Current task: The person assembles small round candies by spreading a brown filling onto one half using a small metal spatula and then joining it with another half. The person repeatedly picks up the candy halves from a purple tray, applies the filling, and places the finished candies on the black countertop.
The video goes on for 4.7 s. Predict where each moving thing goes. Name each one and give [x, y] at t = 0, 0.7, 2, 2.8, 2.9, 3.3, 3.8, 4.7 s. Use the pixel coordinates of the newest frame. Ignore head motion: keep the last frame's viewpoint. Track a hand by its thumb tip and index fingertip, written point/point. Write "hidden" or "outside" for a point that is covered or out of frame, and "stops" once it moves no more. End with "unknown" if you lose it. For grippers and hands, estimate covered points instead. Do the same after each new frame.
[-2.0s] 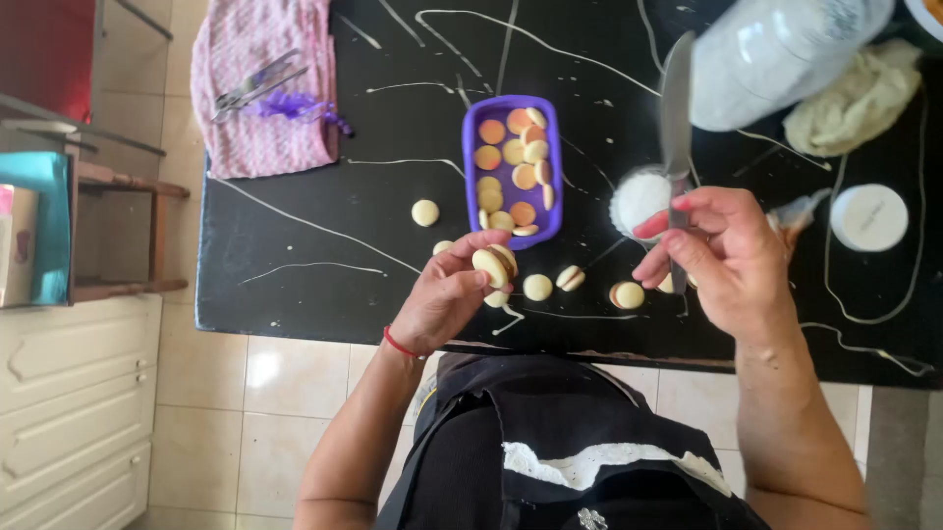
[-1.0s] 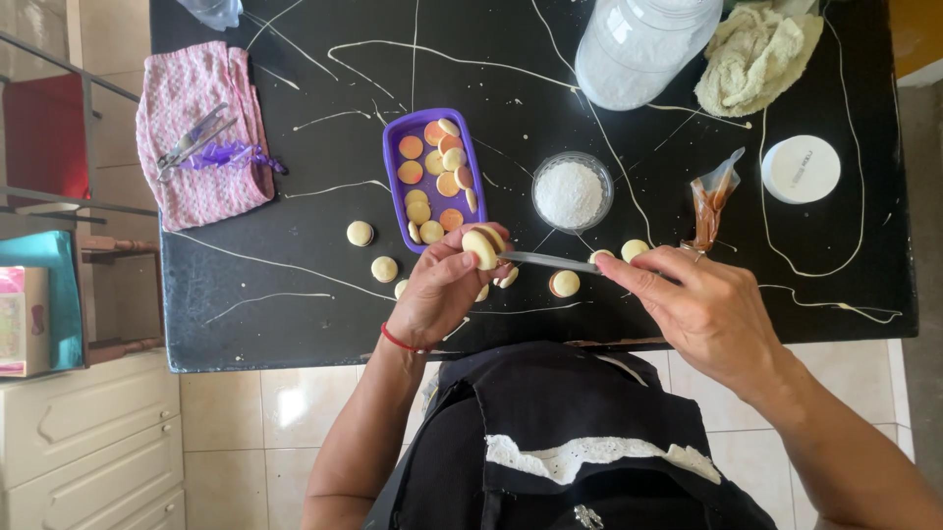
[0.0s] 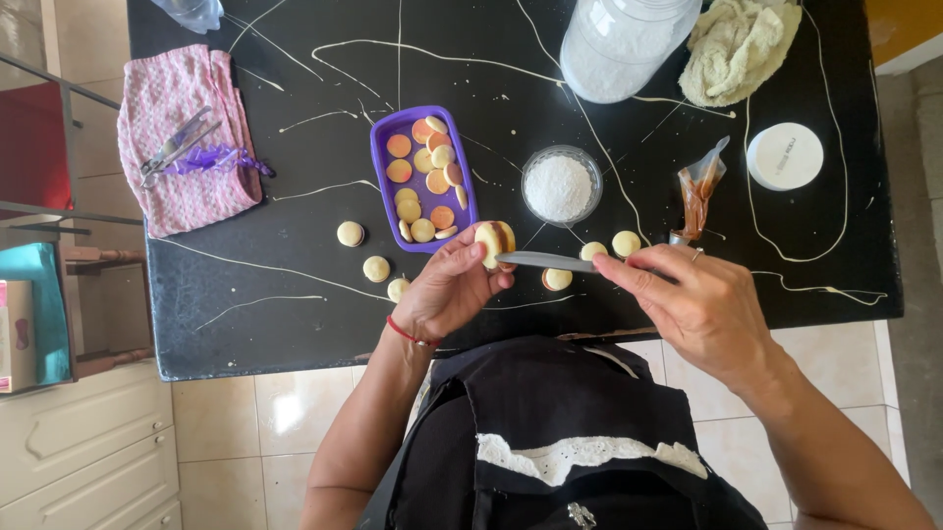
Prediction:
metal table knife: [575, 265] [592, 254] [712, 265] [713, 265] [713, 264] [717, 259] [685, 256] [614, 273]
small round sandwich cookie: [494, 243] [521, 245] hidden [629, 173] [639, 174] [600, 198] [555, 226] [517, 228]
left hand: [483, 246]/[496, 239] [496, 247]/[517, 232] [565, 186]/[591, 161] [555, 180]/[592, 162] [560, 178]/[604, 164] [571, 176]/[610, 163] [516, 242]/[520, 219] [502, 288]/[493, 264]
right hand: [633, 269]/[596, 255] [644, 267]/[610, 252] [750, 301]/[734, 270] [750, 301]/[735, 272] [750, 299]/[736, 271] [752, 296]/[739, 266] [724, 287]/[711, 261] [650, 293]/[630, 276]

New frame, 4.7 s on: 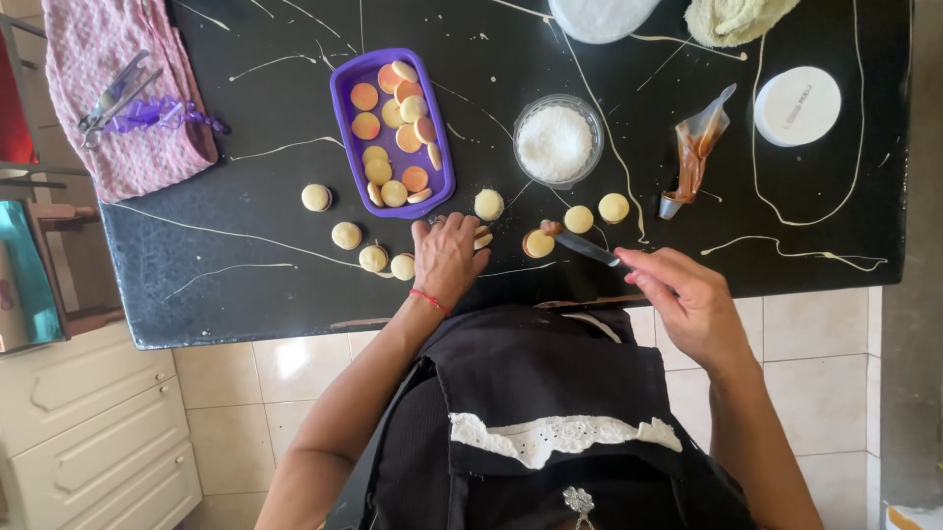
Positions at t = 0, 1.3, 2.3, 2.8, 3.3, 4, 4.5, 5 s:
metal table knife: [597, 252] [591, 251] [601, 250] [598, 257] [599, 262] [600, 243] [589, 250] [558, 273]
small round sandwich cookie: [480, 238] [521, 266] [517, 259] [517, 229] [526, 258] [516, 228] [511, 226] [493, 218]
left hand: [485, 256]/[475, 232] [512, 271]/[537, 236] [499, 263]/[534, 228] [501, 239]/[525, 199] [508, 271]/[542, 221] [506, 243]/[519, 185] [501, 233]/[516, 188] [482, 229]/[495, 191]
right hand: [634, 274]/[614, 255] [646, 254]/[620, 243] [641, 262]/[625, 246] [652, 269]/[625, 252] [638, 265]/[615, 252] [653, 256]/[624, 239] [639, 259]/[611, 243] [602, 287]/[580, 272]

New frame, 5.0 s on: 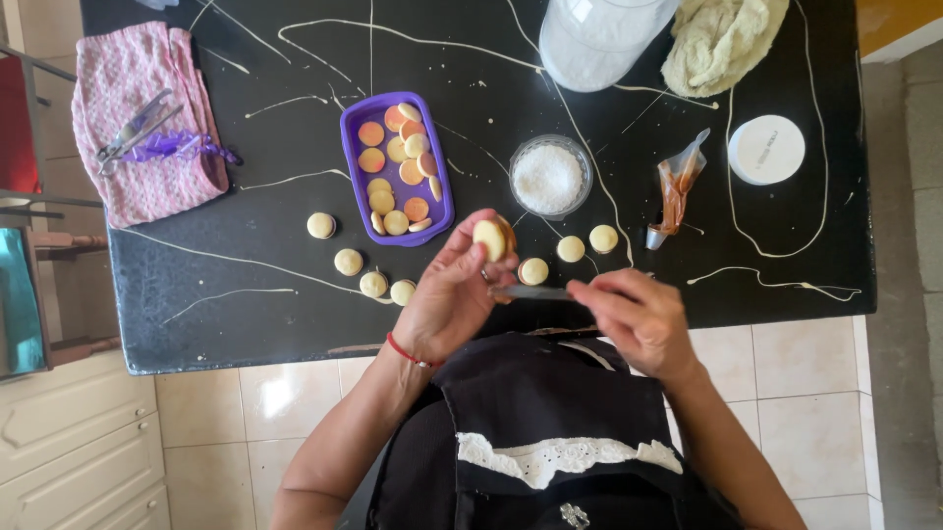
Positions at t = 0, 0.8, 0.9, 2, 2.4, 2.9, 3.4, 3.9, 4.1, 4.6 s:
metal table knife: [553, 293] [588, 277] [585, 277] [537, 292] [575, 283] [564, 275] [554, 280] [569, 265] [570, 270] [560, 280]
small round sandwich cookie: [492, 238] [450, 245] stops
small round sandwich cookie: [442, 275] [442, 275] [442, 275] [492, 286] [488, 288] [496, 265] [503, 266] [503, 258] [498, 250] [507, 262]
left hand: [482, 249]/[494, 216] [444, 263]/[427, 246] [437, 277]/[417, 264] [478, 284]/[508, 265] [473, 287]/[506, 260] [477, 267]/[502, 222] [480, 274]/[511, 221] [481, 263]/[503, 211] [477, 259]/[501, 212] [485, 273]/[514, 222]
right hand: [594, 306]/[573, 291] [625, 297]/[609, 283] [622, 298]/[604, 284] [567, 302]/[551, 284] [613, 291]/[594, 277] [616, 289]/[587, 271] [598, 290]/[574, 273] [636, 275]/[599, 259] [635, 285]/[598, 266] [614, 285]/[583, 273]

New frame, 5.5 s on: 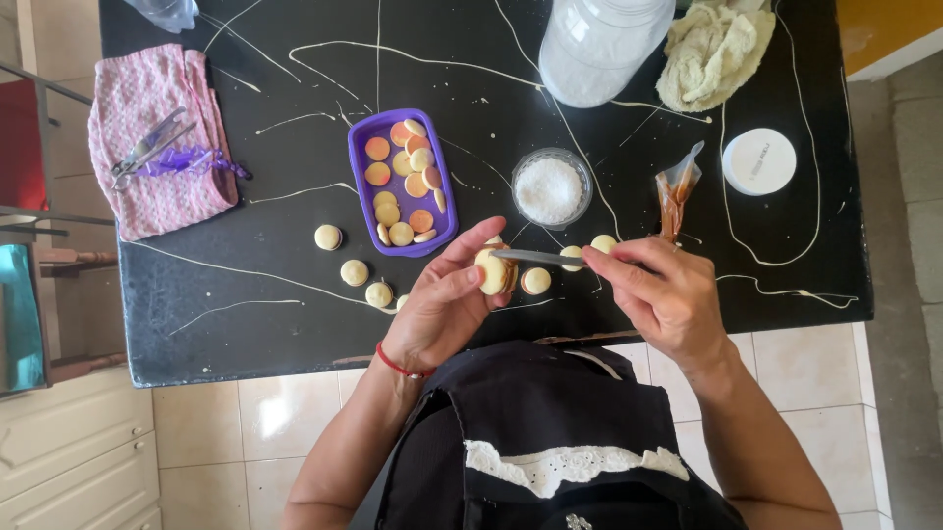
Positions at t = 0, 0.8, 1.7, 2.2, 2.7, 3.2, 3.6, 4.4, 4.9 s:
metal table knife: [560, 259] [534, 298] [572, 272] [710, 266] [727, 265] [736, 269] [738, 267] [694, 257] [691, 262]
small round sandwich cookie: [495, 269] [468, 270] [467, 292] [508, 245] [549, 197] hidden hidden [483, 293] [483, 293]
left hand: [479, 271]/[499, 223] [457, 276]/[462, 237] [477, 293]/[450, 283] [543, 193]/[561, 185] [538, 193]/[556, 187] [548, 187]/[573, 181] [543, 189]/[590, 173] [464, 282]/[445, 281] [457, 261]/[439, 263]
right hand: [617, 265]/[585, 255] [580, 302]/[553, 292] [609, 279]/[587, 267] [747, 296]/[735, 280] [766, 297]/[755, 278] [772, 297]/[761, 280] [776, 297]/[765, 280] [732, 278]/[720, 264] [725, 284]/[715, 270]

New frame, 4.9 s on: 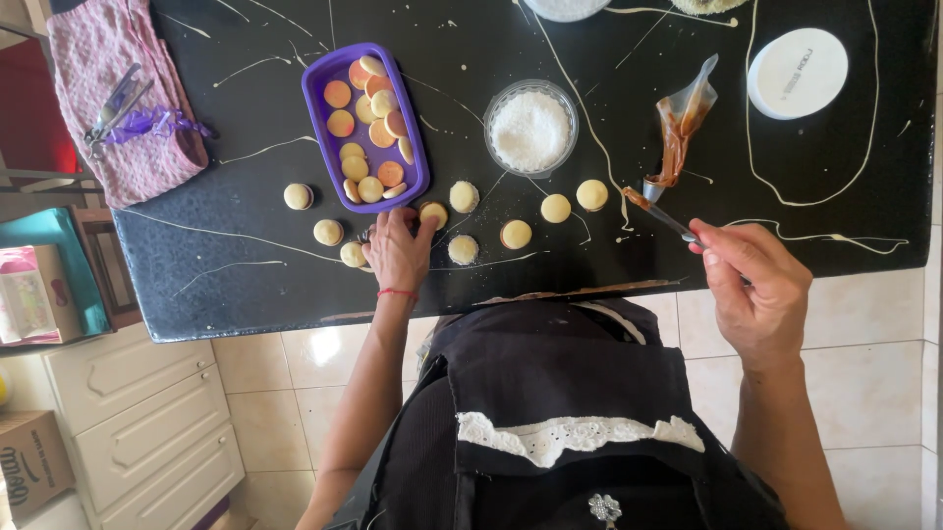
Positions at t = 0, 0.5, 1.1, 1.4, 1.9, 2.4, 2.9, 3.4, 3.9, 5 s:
metal table knife: [670, 221] [688, 214] [728, 232] [733, 232] [736, 232] [729, 230] [635, 214] [583, 221] [552, 219] [475, 272]
small round sandwich cookie: [432, 216] [456, 193] [505, 152] [528, 132] [496, 166] [465, 198] [436, 228] [417, 230] stops
small round sandwich cookie: [383, 265] [383, 265] [383, 265] [383, 265] [383, 265] [383, 265] [383, 265] [383, 265] [384, 264] [422, 276]
left hand: [433, 217]/[417, 219] [462, 196]/[447, 193] [522, 124]/[533, 129] [508, 142]/[533, 115] [511, 127]/[542, 117] [512, 131]/[562, 110] [435, 232]/[427, 206] [343, 266]/[334, 279] [385, 268]/[379, 271] [410, 288]/[422, 253]
right hand: [710, 247]/[697, 231] [729, 240]/[715, 222] [765, 268]/[759, 248] [770, 270]/[763, 248] [771, 268]/[764, 248] [767, 267]/[758, 247] [677, 240]/[660, 222] [619, 243]/[605, 225] [590, 236]/[572, 220] [513, 274]/[487, 261]

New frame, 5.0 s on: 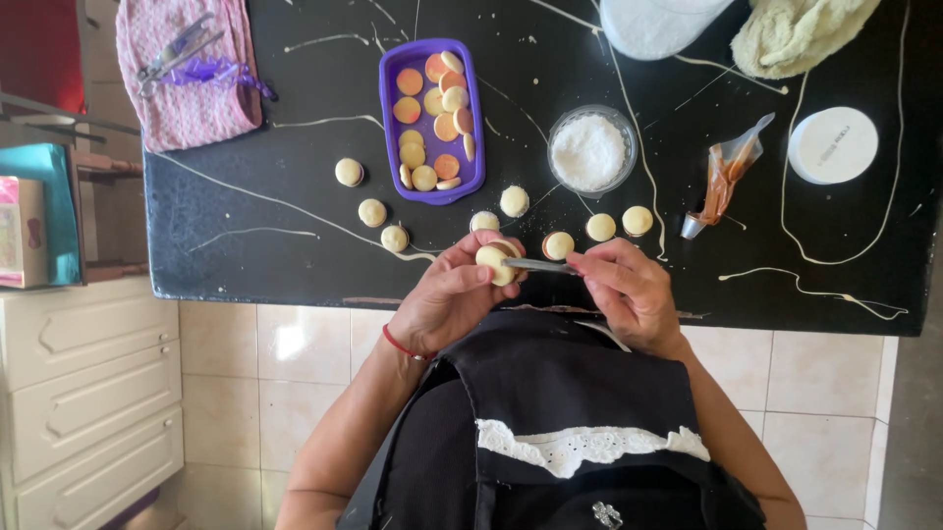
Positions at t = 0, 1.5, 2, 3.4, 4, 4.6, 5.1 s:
metal table knife: [553, 266] [575, 257] [603, 248] [581, 254] [583, 274] [727, 281] [737, 284]
small round sandwich cookie: [500, 262] [508, 253] [507, 260] [514, 254] [534, 221] hidden hidden
left hand: [491, 270]/[503, 240] [496, 260]/[521, 226] [492, 269]/[520, 230] [501, 255]/[526, 224] [525, 224]/[538, 212] [577, 157]/[589, 137] [572, 160]/[597, 157]
right hand: [588, 274]/[567, 257] [634, 264]/[599, 251] [658, 259]/[627, 240] [643, 263]/[606, 245] [637, 286]/[611, 273] [757, 309]/[750, 290] [769, 309]/[759, 290]

